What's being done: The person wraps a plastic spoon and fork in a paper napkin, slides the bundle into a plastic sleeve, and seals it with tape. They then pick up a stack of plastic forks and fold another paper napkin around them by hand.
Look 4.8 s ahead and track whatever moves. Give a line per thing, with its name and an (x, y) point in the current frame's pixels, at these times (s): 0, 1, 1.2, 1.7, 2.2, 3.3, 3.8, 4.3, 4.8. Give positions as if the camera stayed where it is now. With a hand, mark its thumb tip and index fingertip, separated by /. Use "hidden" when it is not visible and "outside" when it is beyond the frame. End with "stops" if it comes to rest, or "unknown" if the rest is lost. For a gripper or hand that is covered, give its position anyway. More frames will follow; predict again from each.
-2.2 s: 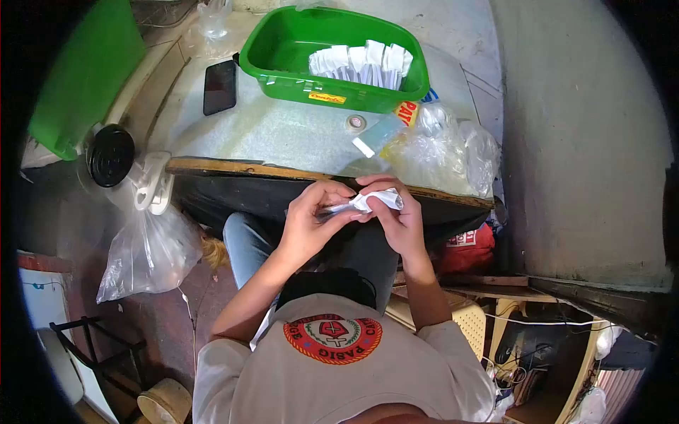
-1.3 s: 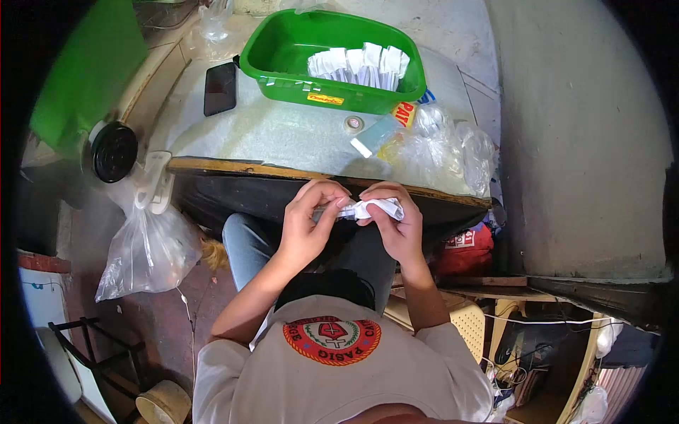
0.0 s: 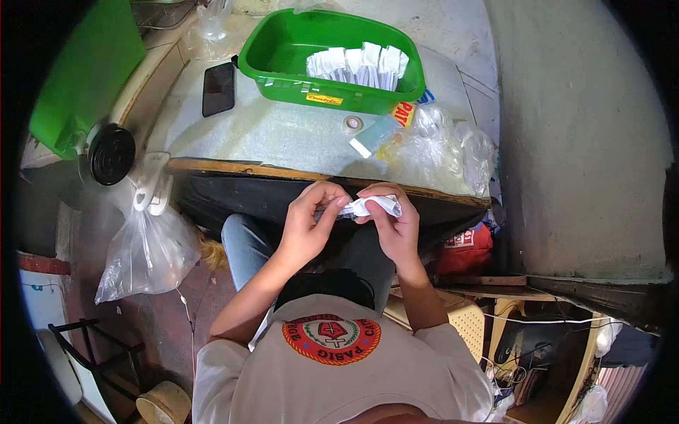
napkin-wrapped plastic spoon and fork: (369, 207) (355, 210) (353, 211) (351, 202) (336, 189) (335, 226) (330, 226) (336, 229) (336, 217)
clear plastic sleeve: (342, 212) (332, 236) (343, 239) (346, 239) (354, 223) (352, 203) stops
left hand: (341, 202)/(341, 201) (357, 208)/(358, 189) (356, 208)/(362, 190) (352, 196)/(357, 180) (334, 189)/(332, 168) (344, 221)/(343, 201) (339, 220)/(339, 205) (341, 225)/(342, 206) (337, 212)/(343, 195)
right hand: (369, 202)/(366, 195) (360, 200)/(355, 194) (353, 196)/(349, 191) (350, 191)/(348, 180) (360, 203)/(366, 198) (366, 219)/(373, 211) (358, 226)/(369, 216) (367, 211)/(373, 205) (360, 221)/(367, 215)

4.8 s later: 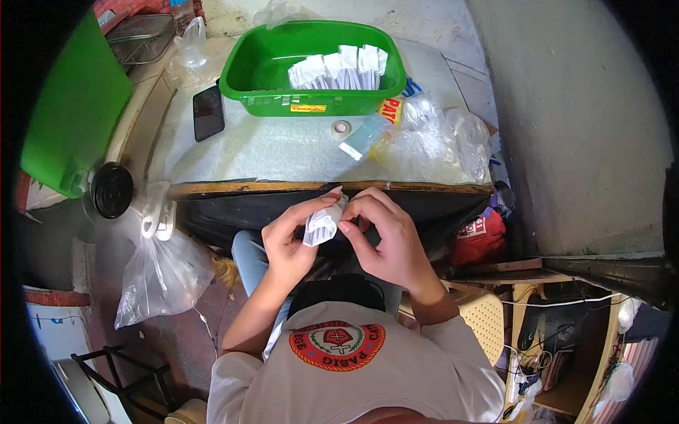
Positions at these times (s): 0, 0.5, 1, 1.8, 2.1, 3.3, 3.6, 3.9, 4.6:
napkin-wrapped plastic spoon and fork: (323, 224) (330, 208) (338, 205) (338, 200) (339, 200) (351, 210) (361, 216) (364, 221) (363, 241)
clear plastic sleeve: (338, 205) (346, 232) (353, 261) (354, 261) (349, 241) (336, 231) (339, 229) (345, 222) (346, 224)
left hand: (324, 219)/(327, 201) (331, 214)/(329, 190) (333, 212)/(328, 183) (334, 215)/(334, 201) (337, 216)/(335, 207) (354, 221)/(348, 202) (352, 223)/(350, 208) (354, 221)/(353, 206) (348, 232)/(350, 216)
right hand: (347, 225)/(352, 218) (344, 205)/(347, 188) (343, 196)/(344, 183) (344, 185)/(344, 172) (343, 187)/(346, 179) (367, 210)/(359, 195) (374, 217)/(368, 199) (379, 223)/(370, 207) (382, 248)/(377, 239)

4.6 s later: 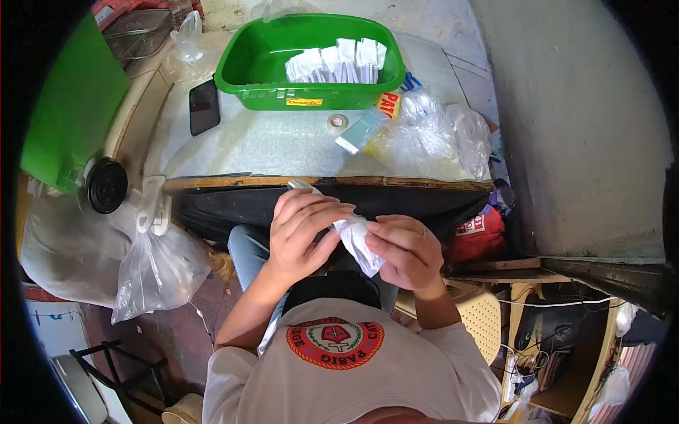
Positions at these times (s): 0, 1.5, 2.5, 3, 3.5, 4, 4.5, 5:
napkin-wrapped plastic spoon and fork: (355, 238) (346, 217) (345, 207) (341, 207) (337, 207) (330, 211) (337, 205) (336, 204)
clear plastic sleeve: (337, 220) (339, 216) (334, 210) (331, 212) (329, 211) (323, 213) (330, 210) (328, 209)
left hand: (340, 228)/(342, 212) (337, 216)/(339, 204) (343, 219)/(337, 192) (345, 221)/(338, 190) (345, 218)/(338, 187) (349, 220)/(336, 180) (343, 216)/(337, 189) (345, 214)/(337, 188)
right hand: (375, 246)/(369, 236) (362, 226)/(350, 209) (362, 204)/(361, 193) (357, 204)/(351, 184) (354, 204)/(347, 184) (350, 208)/(341, 191) (355, 201)/(351, 180) (354, 204)/(347, 180)

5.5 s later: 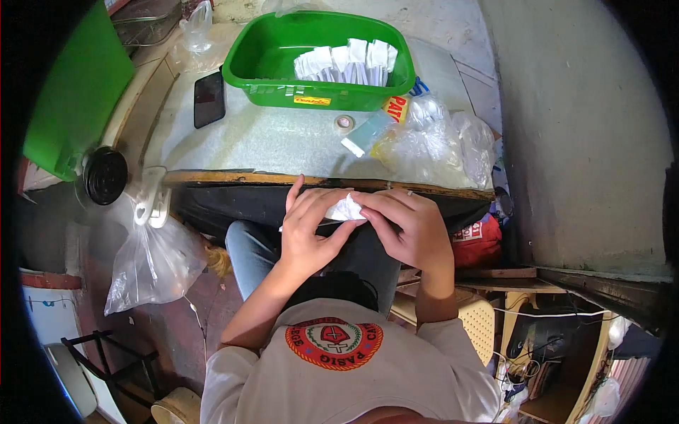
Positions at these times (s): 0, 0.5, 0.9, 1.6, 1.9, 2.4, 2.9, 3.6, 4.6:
napkin-wrapped plastic spoon and fork: (343, 211) (335, 212) (337, 203) (342, 202) (340, 207) (339, 220) (333, 234) (341, 212) (346, 207)
clear plastic sleeve: (332, 214) (324, 215) (331, 208) (338, 209) (335, 215) (334, 233) (332, 240) (339, 213) (349, 204)
left hand: (355, 221)/(349, 194) (355, 219)/(339, 190) (355, 212)/(335, 173) (350, 210)/(343, 179) (352, 213)/(355, 191) (330, 187)/(360, 202) (344, 194)/(362, 201) (342, 213)/(344, 222) (337, 225)/(336, 213)
right hand: (370, 212)/(361, 196) (358, 214)/(353, 197) (360, 199)/(354, 186) (350, 201)/(350, 187) (356, 196)/(355, 184) (363, 193)/(359, 182) (359, 201)/(360, 195) (362, 193)/(372, 191) (377, 185)/(385, 183)

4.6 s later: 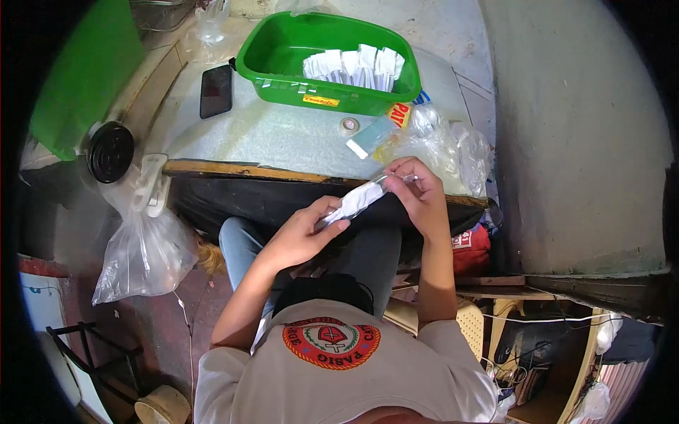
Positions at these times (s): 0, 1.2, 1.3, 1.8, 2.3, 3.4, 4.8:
napkin-wrapped plastic spoon and fork: (353, 204) (359, 203) (362, 203) (365, 201) (366, 208) (360, 245) (350, 256)
clear plastic sleeve: (356, 201) (365, 202) (368, 202) (371, 201) (373, 208) (361, 242) (351, 253)
left hand: (344, 221)/(342, 210) (339, 212)/(342, 198) (340, 214)/(345, 197) (339, 215)/(346, 194) (342, 218)/(356, 198) (357, 237)/(359, 235) (342, 254)/(342, 252)
right hand: (384, 184)/(392, 183) (393, 212)/(399, 204) (403, 206)/(407, 200) (408, 206)/(414, 198) (394, 225)/(396, 210) (365, 219)/(367, 216) (342, 282)/(336, 276)

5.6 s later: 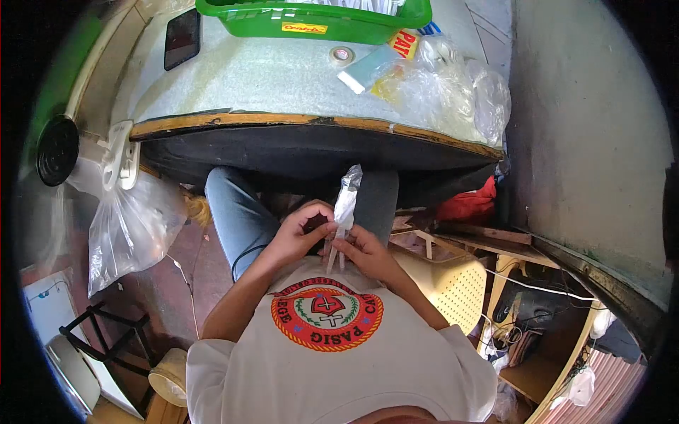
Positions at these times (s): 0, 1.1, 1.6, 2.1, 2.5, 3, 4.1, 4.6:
napkin-wrapped plastic spoon and fork: (343, 216) (340, 215) (338, 215) (341, 218) (342, 219) (347, 212) (354, 197) (336, 177)
clear plastic sleeve: (344, 214) (340, 214) (339, 214) (342, 218) (343, 220) (349, 214) (349, 187) (330, 168)
left hand: (333, 227)/(332, 223) (330, 189)/(332, 173) (327, 184)/(327, 180) (331, 184)/(329, 183) (330, 182)/(330, 180) (330, 163)/(330, 158) (324, 144)/(317, 111) (311, 142)/(311, 142)
right hand: (335, 243)/(325, 233) (335, 241)/(328, 234) (343, 211)/(329, 202) (345, 211)/(330, 203) (347, 205)/(327, 200) (342, 196)/(328, 185) (348, 183)/(336, 176) (342, 200)/(331, 196)

